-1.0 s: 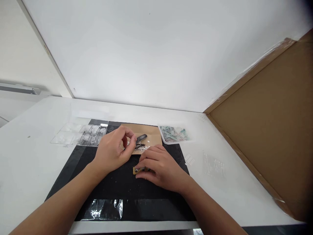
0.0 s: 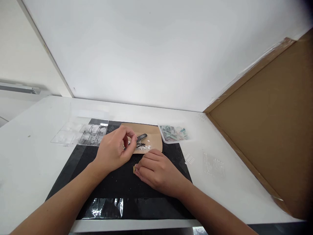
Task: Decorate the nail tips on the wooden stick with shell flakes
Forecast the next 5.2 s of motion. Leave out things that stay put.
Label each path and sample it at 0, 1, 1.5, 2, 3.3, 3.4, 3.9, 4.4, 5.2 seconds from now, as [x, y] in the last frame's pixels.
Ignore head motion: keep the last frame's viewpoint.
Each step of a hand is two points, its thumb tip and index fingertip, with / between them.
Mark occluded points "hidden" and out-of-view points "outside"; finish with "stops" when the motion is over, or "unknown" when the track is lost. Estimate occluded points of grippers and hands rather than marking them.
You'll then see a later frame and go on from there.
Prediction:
left hand: [134, 136]/[133, 138] [132, 135]/[132, 137] [133, 136]/[132, 137] [133, 135]/[132, 137] [145, 168]/[145, 159] [144, 172]/[144, 161] [142, 185]/[143, 163] [139, 176]/[142, 171] [140, 167]/[140, 172]
right hand: [137, 168]/[141, 174] [137, 169]/[140, 171] [136, 171]/[139, 169] [143, 162]/[146, 162] [175, 138]/[174, 149] [174, 139]/[173, 149] [171, 152]/[171, 152] [178, 139]/[169, 139] [170, 139]/[160, 135]

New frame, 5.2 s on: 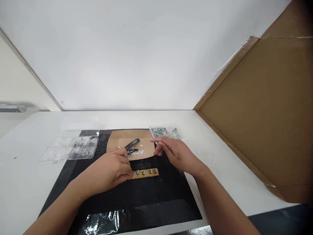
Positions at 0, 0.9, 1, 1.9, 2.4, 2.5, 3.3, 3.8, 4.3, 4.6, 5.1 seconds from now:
nail tip on small metal stand: hidden [134, 177] [139, 172] [143, 165] [143, 171] [143, 173] [141, 174] [143, 170] [142, 180] [142, 180] [150, 165]
left hand: [133, 175]/[133, 180] [135, 177]/[135, 179] [137, 172]/[138, 174] [142, 171]/[143, 163] [140, 179]/[145, 174] [140, 181]/[143, 178] [135, 172]/[142, 174] [139, 176]/[145, 167] [140, 185]/[140, 188] [138, 185]/[139, 190] [135, 175]/[143, 148]
right hand: [159, 142]/[150, 140] [159, 148]/[153, 130] [155, 153]/[148, 135] [145, 163]/[145, 172] [144, 168]/[148, 182] [144, 170]/[147, 184] [142, 168]/[147, 185] [144, 164]/[143, 179] [142, 177]/[145, 191] [142, 178]/[144, 193] [150, 162]/[149, 176]

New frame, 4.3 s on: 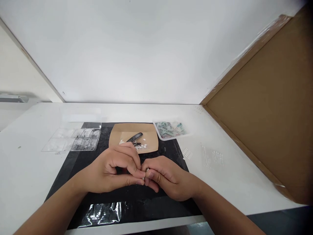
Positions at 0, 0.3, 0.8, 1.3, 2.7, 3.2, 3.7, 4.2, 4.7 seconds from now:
nail tip on small metal stand: [146, 175] [145, 175] [154, 160] [156, 159] [159, 157] [158, 158] [158, 153] [163, 138] [150, 152]
left hand: [144, 181]/[143, 184] [141, 180]/[143, 185] [139, 170]/[147, 143] [134, 166]/[140, 146] [129, 161]/[132, 139] [130, 164]/[132, 145] [132, 160]/[130, 142] [137, 155]/[137, 155] [136, 155]/[144, 141]
right hand: [146, 172]/[148, 186] [146, 173]/[147, 188] [154, 157]/[153, 171] [158, 155]/[156, 170] [160, 151]/[158, 166] [158, 153]/[156, 168] [162, 150]/[153, 159] [169, 136]/[158, 144] [152, 149]/[147, 160]

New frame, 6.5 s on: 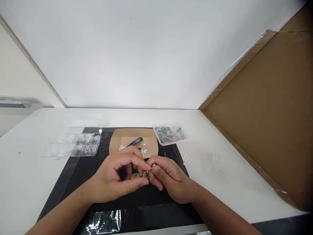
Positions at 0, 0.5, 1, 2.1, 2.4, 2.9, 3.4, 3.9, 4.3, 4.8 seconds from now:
left hand: [144, 177]/[149, 171] [142, 175]/[147, 176] [144, 169]/[147, 166] [140, 165]/[139, 172] [135, 161]/[136, 166] [140, 171]/[144, 166] [140, 167]/[148, 168] [137, 164]/[142, 166] [130, 151]/[129, 156] [124, 144]/[123, 150]
right hand: [150, 166]/[149, 181] [150, 172]/[149, 186] [152, 166]/[150, 179] [149, 163]/[150, 177] [150, 162]/[152, 178] [149, 162]/[151, 177] [149, 163]/[151, 179] [148, 164]/[154, 179] [150, 164]/[152, 178] [152, 162]/[151, 175]

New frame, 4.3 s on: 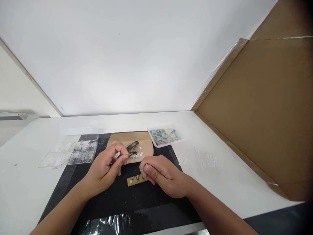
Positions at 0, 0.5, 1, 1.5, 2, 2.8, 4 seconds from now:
nail tip on small metal stand: [143, 170] [143, 169] [142, 168] [141, 164] [142, 167] [141, 164] [132, 180]
left hand: [125, 155]/[124, 160] [119, 148]/[119, 154] [121, 148]/[118, 157] [126, 153]/[121, 157] [125, 152]/[117, 157] [120, 147]/[125, 137] [117, 149]/[120, 149]
right hand: [144, 165]/[147, 179] [145, 163]/[146, 176] [143, 169]/[140, 172] [143, 166]/[136, 165] [140, 170]/[138, 169] [139, 167]/[138, 166] [129, 183]/[134, 178]

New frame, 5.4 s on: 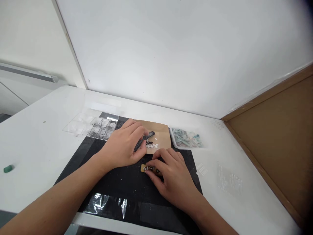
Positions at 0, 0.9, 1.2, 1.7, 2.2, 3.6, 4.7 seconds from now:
nail tip on small metal stand: [151, 168] [151, 168] [151, 168] [152, 167] [157, 162] [159, 158] [162, 161]
left hand: [143, 140]/[147, 136] [146, 140]/[148, 138] [147, 141]/[148, 140] [148, 144]/[152, 143] [154, 160]/[164, 160] [157, 158]/[159, 157] [162, 161]/[161, 165]
right hand: [148, 169]/[148, 166] [151, 171]/[153, 164] [152, 169]/[157, 167] [155, 167]/[156, 169] [158, 163]/[160, 164] [164, 159]/[161, 163] [167, 160]/[162, 161]

